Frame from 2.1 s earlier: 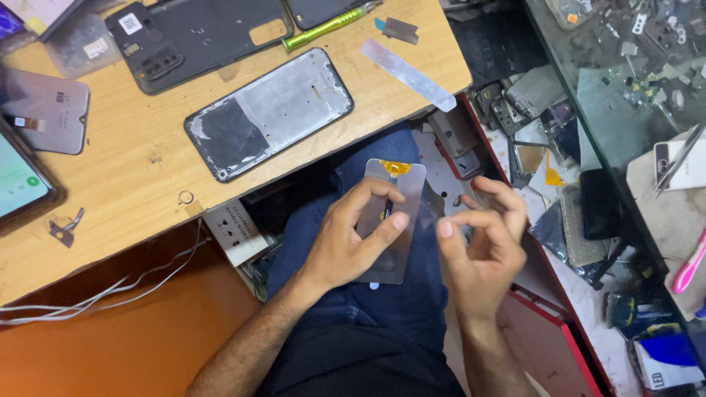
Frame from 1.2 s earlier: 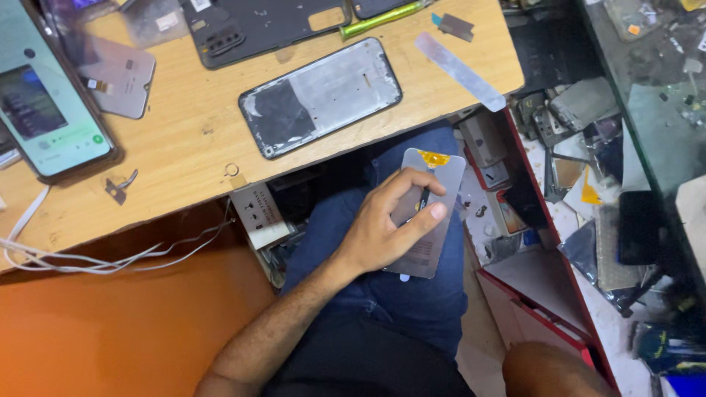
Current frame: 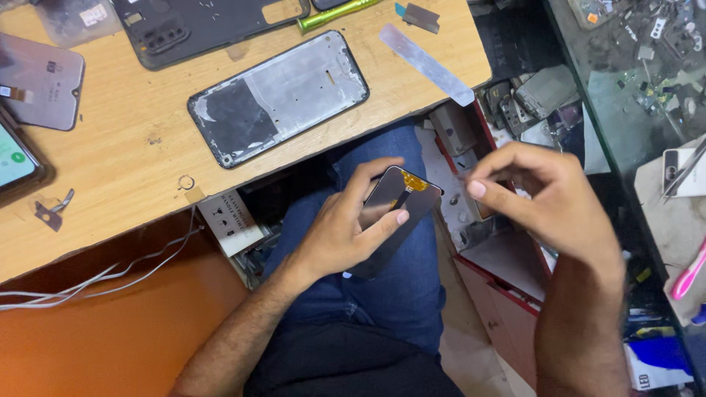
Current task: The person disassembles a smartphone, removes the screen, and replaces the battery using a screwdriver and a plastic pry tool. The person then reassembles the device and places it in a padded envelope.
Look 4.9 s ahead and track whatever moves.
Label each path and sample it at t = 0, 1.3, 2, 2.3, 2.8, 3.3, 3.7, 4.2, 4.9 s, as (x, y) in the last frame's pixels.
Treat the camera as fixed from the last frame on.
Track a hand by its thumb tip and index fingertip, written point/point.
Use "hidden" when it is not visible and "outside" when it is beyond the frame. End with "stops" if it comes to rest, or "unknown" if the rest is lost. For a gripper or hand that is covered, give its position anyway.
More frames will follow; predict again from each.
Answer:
replacement phone screen with flex cable: (395, 221) (405, 225) (410, 221) (411, 220) (413, 219) (412, 220) (412, 220) (413, 218) (409, 212)
left hand: (403, 214)/(393, 155) (413, 220)/(414, 168) (416, 219)/(416, 166) (417, 218)/(416, 166) (419, 218)/(419, 165) (418, 219)/(418, 166) (418, 217)/(418, 165) (421, 219)/(419, 164) (417, 206)/(414, 161)
right hand: (473, 189)/(472, 180) (450, 180)/(448, 175) (455, 179)/(452, 173) (455, 178)/(452, 173) (458, 177)/(455, 170) (457, 178)/(451, 171) (457, 177)/(453, 172) (454, 179)/(453, 167) (444, 192)/(451, 173)

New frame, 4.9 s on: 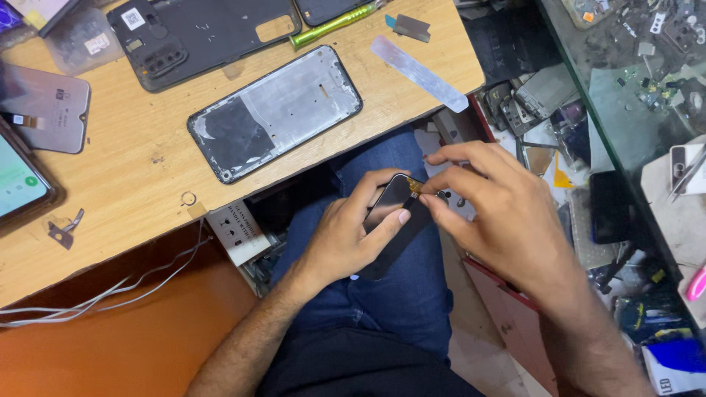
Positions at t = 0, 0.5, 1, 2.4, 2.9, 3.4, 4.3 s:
replacement phone screen with flex cable: (395, 225) (402, 221) (408, 231) (368, 324) (391, 396) (469, 270) (403, 223)
phone chassis with metal plate: (275, 114) (275, 114) (275, 114) (275, 114) (275, 114) (275, 114) (244, 112)
left hand: (404, 218)/(400, 174) (412, 212)/(403, 167) (412, 229)/(403, 182) (368, 296)/(366, 296) outside/(345, 387) (148, 305)/(46, 207) outside
right hand: (427, 205)/(432, 186) (421, 199)/(422, 183) (439, 201)/(464, 171) (405, 294)/(420, 252) (481, 360)/(420, 367) (500, 347)/(436, 220) (442, 307)/(369, 140)

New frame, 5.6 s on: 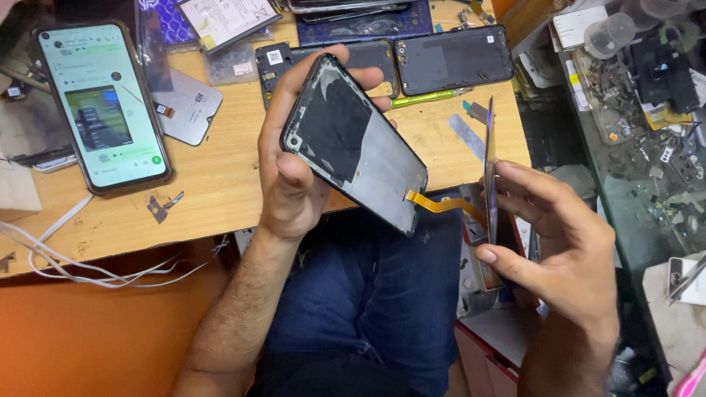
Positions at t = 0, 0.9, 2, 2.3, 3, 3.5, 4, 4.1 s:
replacement phone screen with flex cable: (490, 182) (441, 178) (404, 185) (405, 186) (404, 184) (403, 185) stops
phone chassis with metal plate: (355, 143) (399, 166) (392, 170) (392, 171) (391, 175) (389, 176) stops
left hand: (292, 181)/(336, 54) (400, 235)/(393, 94) (389, 196)/(375, 119) (388, 194)/(379, 121) (389, 191)/(380, 120) (385, 191)/(379, 121) (382, 191)/(377, 122) (378, 191)/(373, 124)
right hand: (480, 251)/(507, 168) (433, 255)/(471, 169) (408, 258)/(424, 171) (410, 258)/(424, 172) (409, 256)/(422, 171) (408, 257)/(422, 174) (407, 262)/(421, 177) (404, 265)/(419, 179)

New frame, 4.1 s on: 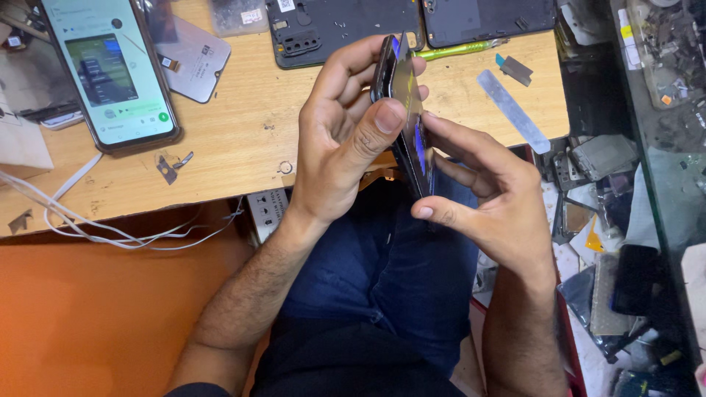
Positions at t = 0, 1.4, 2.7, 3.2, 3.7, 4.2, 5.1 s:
replacement phone screen with flex cable: (413, 124) (401, 136) (433, 186) (429, 199) (430, 192) (452, 228) hidden
phone chassis with metal plate: (398, 129) (390, 138) (435, 177) (431, 191) (433, 187) (452, 224) (419, 206)
left hand: (390, 118)/(387, 52) (376, 151)/(383, 67) (370, 168)/(377, 136) (361, 180)/(362, 150) (382, 171)/(379, 129) (390, 225)/(393, 194) (346, 206)/(357, 185)
right hand: (416, 212)/(435, 119) (402, 225)/(419, 135) (486, 203)/(507, 183) (480, 215)/(503, 197) (481, 209)/(496, 182) (501, 243)/(522, 222) (512, 247)/(484, 200)

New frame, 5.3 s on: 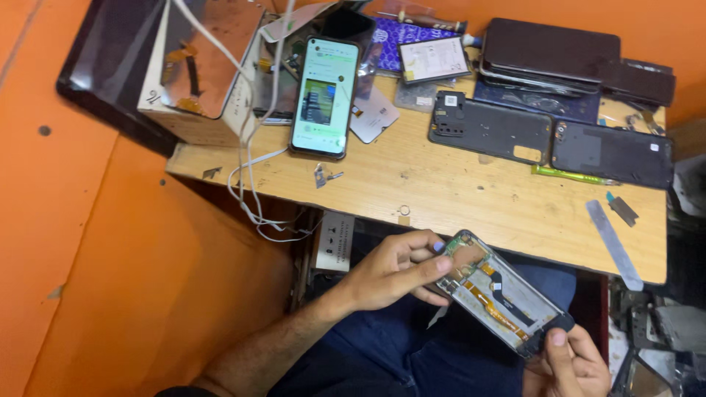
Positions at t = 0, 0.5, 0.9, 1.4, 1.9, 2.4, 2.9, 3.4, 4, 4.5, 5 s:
phone chassis with metal plate: (499, 294) (462, 323) (423, 301) (413, 303) (417, 307) (429, 318) (500, 374) (525, 245) (536, 242) (527, 234) (527, 234)
dark blue flat pad: hidden hidden hidden outside outside outside (602, 371) (524, 232) stops
left hand: (444, 262)/(454, 261) (439, 304)/(441, 303) (421, 294)/(427, 287) (433, 328)/(436, 322) (433, 325)/(434, 321) (449, 339)/(455, 331) (497, 342)/(507, 333) (522, 232)/(521, 215) (541, 224)/(534, 183) (517, 249)/(527, 195) (512, 243)/(528, 199)
right hand: (558, 335)/(549, 323) (533, 366)/(527, 354) (533, 380)/(521, 362) outside outside outside outside (621, 303)/(658, 284) (575, 279)/(603, 254) (564, 238)/(565, 225) (556, 227)/(548, 209)

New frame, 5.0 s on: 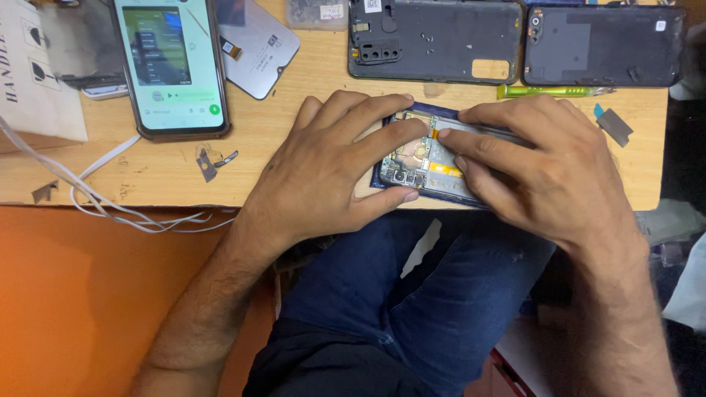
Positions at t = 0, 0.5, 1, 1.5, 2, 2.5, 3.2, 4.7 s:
left hand: (408, 200)/(420, 127) (418, 205)/(437, 135) (414, 204)/(437, 142) (420, 199)/(443, 136) (414, 219)/(439, 153) (420, 210)/(448, 151) (415, 210)/(437, 150) (401, 204)/(431, 138)
right hand: (467, 165)/(452, 138) (476, 169)/(467, 148) (481, 174)/(471, 151) (482, 172)/(474, 145) (478, 194)/(467, 168) (491, 194)/(479, 167) (477, 195)/(468, 163) (462, 213)/(454, 165)

